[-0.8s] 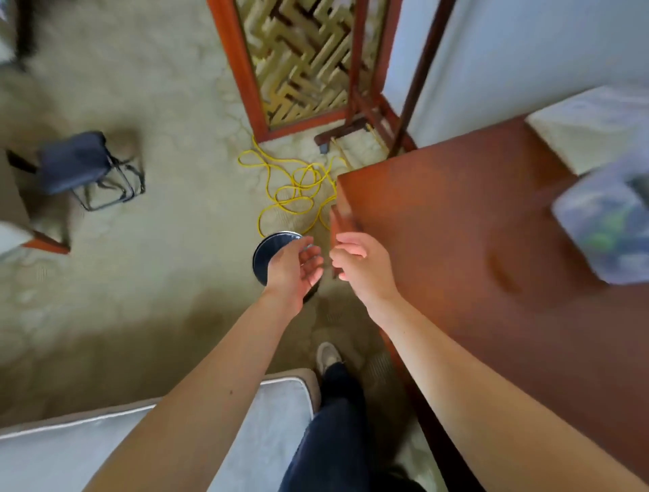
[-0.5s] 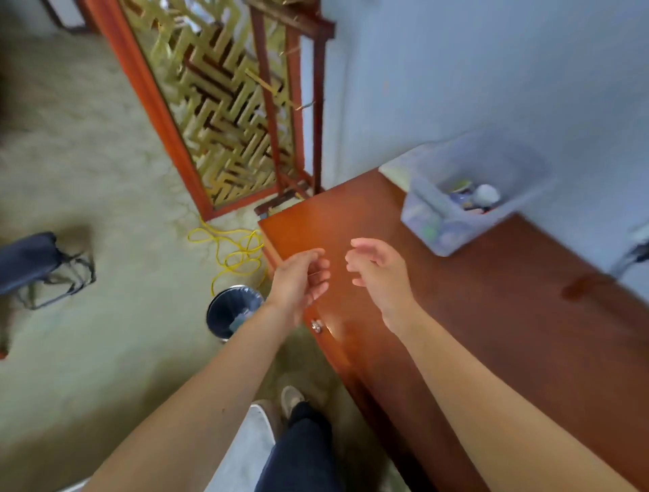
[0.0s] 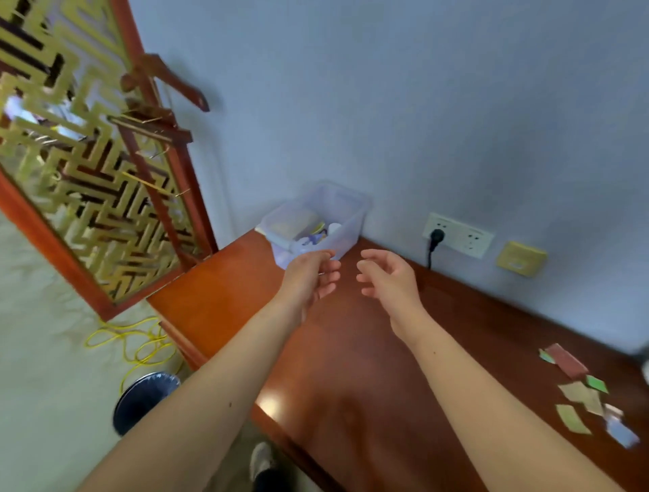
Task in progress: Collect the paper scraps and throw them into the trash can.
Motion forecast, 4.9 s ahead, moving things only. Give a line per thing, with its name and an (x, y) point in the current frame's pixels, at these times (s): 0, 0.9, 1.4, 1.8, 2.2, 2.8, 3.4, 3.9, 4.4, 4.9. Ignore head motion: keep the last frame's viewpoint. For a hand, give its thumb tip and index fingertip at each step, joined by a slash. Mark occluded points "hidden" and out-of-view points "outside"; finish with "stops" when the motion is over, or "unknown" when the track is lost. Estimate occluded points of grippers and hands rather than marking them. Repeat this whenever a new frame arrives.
blue paper scrap: (622, 433) (622, 433) (625, 429) (628, 425) (620, 431) hidden hidden (633, 423) hidden hidden
pink and white paper scrap: (612, 412) (612, 412) (612, 412) (612, 412) (612, 412) (612, 412) (610, 413) (624, 402) hidden hidden
tan cardboard scrap: (573, 418) (573, 418) (573, 418) (573, 418) (574, 417) (556, 388) (540, 363) hidden hidden hidden
tan cardboard scrap: (574, 392) (574, 392) (574, 392) (574, 392) (574, 392) (574, 392) (572, 387) (563, 365) (554, 345) (571, 370)
left hand: (327, 256)/(337, 252) (529, 307)/(535, 311) (587, 362)/(594, 365) (590, 410)/(590, 397) (582, 426)/(554, 398) (569, 389)/(572, 383) (579, 394)/(573, 379) (579, 379)/(580, 380) (547, 346)/(563, 348) (572, 349)/(569, 349)
right hand: (361, 263)/(361, 255) (568, 347)/(570, 338) (634, 394)/(634, 389) (626, 431)/(635, 426) (607, 428)/(622, 426) (625, 417)/(635, 416) (608, 408)/(618, 410) (620, 394)/(618, 389) (595, 382)/(598, 372) (591, 382)/(597, 382)

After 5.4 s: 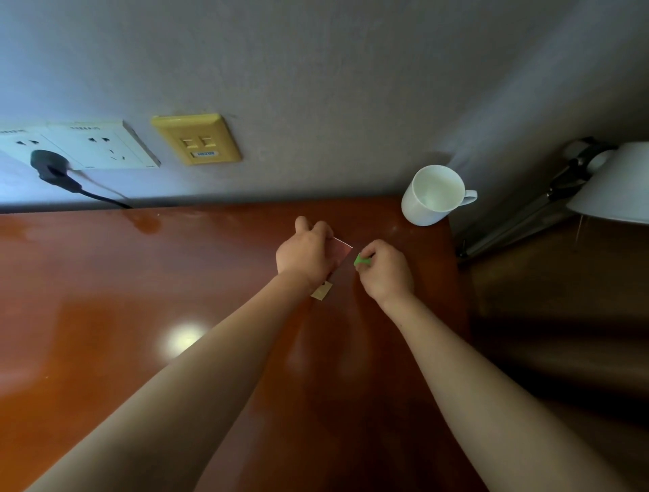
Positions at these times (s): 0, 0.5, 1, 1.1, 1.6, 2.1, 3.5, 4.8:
red paper scrap: (339, 251) (336, 256) (317, 262) (309, 267) (302, 291) (304, 283) (181, 413) outside
blue paper scrap: hidden hidden hidden (366, 296) (356, 298) hidden (277, 423) outside
green paper scrap: (362, 261) (358, 263) (359, 272) (359, 268) (351, 275) hidden hidden hidden
green and blue printed scrap: hidden hidden hidden (314, 260) (307, 260) (303, 253) (204, 384) outside
tan cardboard scrap: (321, 290) (321, 290) (321, 290) (321, 290) (321, 290) (315, 289) (236, 391) outside
left hand: (336, 259)/(327, 238) (340, 264)/(321, 241) (307, 238)/(307, 253) (301, 239)/(299, 261) (305, 263)/(300, 250) (301, 250)/(293, 261) (165, 342)/(168, 387) outside
right hand: (362, 262)/(361, 256) (360, 259)/(364, 260) (355, 262)/(359, 263) (353, 266)/(364, 264) (343, 280)/(333, 258) (319, 274)/(324, 269) (242, 368)/(221, 371) outside

